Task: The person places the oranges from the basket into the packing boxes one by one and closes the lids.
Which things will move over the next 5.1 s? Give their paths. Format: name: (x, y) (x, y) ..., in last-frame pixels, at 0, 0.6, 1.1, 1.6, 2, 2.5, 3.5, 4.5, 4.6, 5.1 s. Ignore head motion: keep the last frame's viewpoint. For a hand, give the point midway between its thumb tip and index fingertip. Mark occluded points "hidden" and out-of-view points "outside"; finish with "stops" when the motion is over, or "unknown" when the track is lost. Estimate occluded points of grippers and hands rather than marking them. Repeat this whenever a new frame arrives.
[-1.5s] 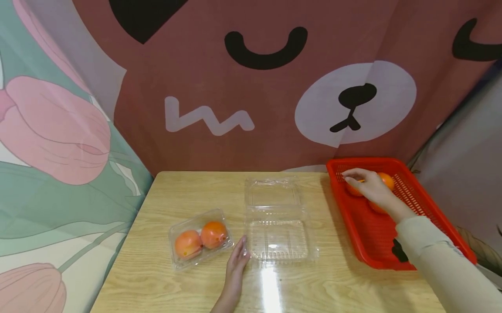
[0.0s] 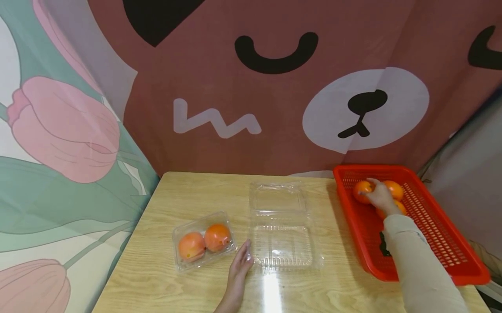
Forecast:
orange: (362, 191) (362, 193) (360, 193) (368, 189) (365, 191) (348, 198) (307, 227) (298, 234) stops
right hand: (366, 186) (364, 187) (362, 187) (368, 181) (366, 182) (350, 191) (311, 218) (297, 231) stops

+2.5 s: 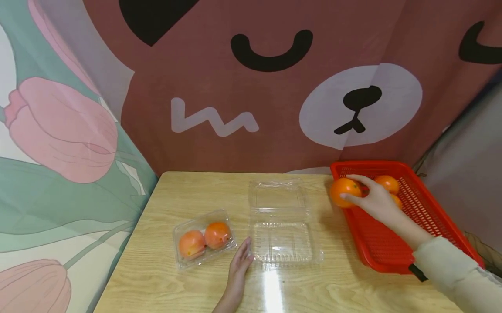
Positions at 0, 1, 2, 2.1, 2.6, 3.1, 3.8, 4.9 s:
orange: (345, 193) (305, 222) (297, 229) stops
right hand: (347, 186) (309, 214) (296, 227) (295, 227) (295, 229) (296, 227) (297, 220) (323, 193)

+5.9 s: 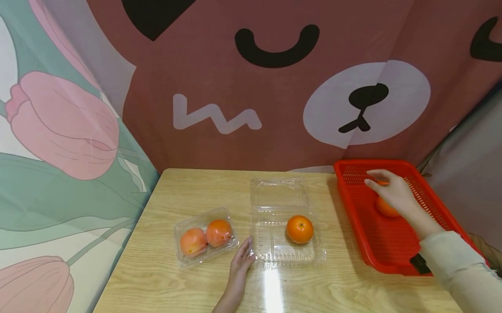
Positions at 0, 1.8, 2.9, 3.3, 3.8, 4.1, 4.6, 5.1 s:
orange: (387, 206) (391, 204) (388, 203) (379, 199) (368, 197) (357, 199) (335, 207) (309, 214)
right hand: (368, 177) (396, 195) (389, 197) (379, 194) (364, 194) (354, 197) (330, 205) (306, 212)

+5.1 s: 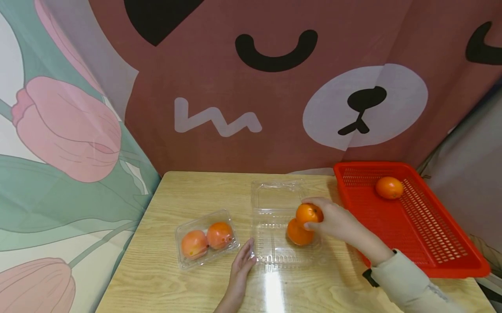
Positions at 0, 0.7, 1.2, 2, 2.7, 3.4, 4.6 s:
orange: (309, 216) (274, 227) (269, 233) stops
right hand: (306, 214) (271, 227) (265, 235) (265, 235) (269, 223) (301, 191) (368, 171)

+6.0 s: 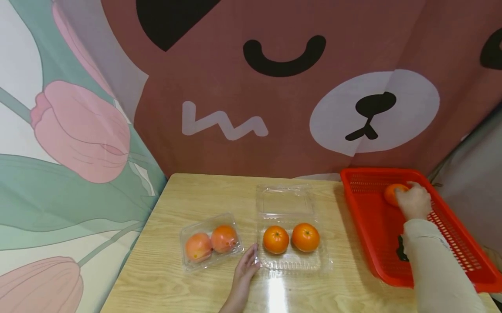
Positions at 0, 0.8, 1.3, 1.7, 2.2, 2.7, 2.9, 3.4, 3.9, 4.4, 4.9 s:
orange: (396, 195) (396, 193) (393, 194) (398, 192) (396, 182) (380, 182) (372, 187) (352, 206) (337, 225) (318, 246) (300, 256)
right hand: (406, 186) (399, 186) (397, 190) (402, 187) (396, 178) (378, 178) (369, 183) (348, 205) (333, 224) (312, 247) (297, 260)

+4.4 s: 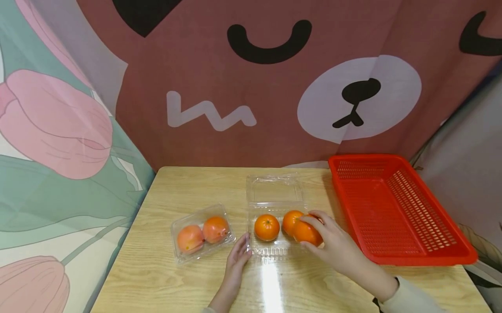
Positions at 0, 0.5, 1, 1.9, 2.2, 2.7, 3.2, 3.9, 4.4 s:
orange: (307, 231) (291, 242) (288, 239) (284, 240) stops
right hand: (302, 233) (288, 246) (284, 245) (279, 244) (279, 240) (274, 227) (277, 206) (285, 181) (294, 178)

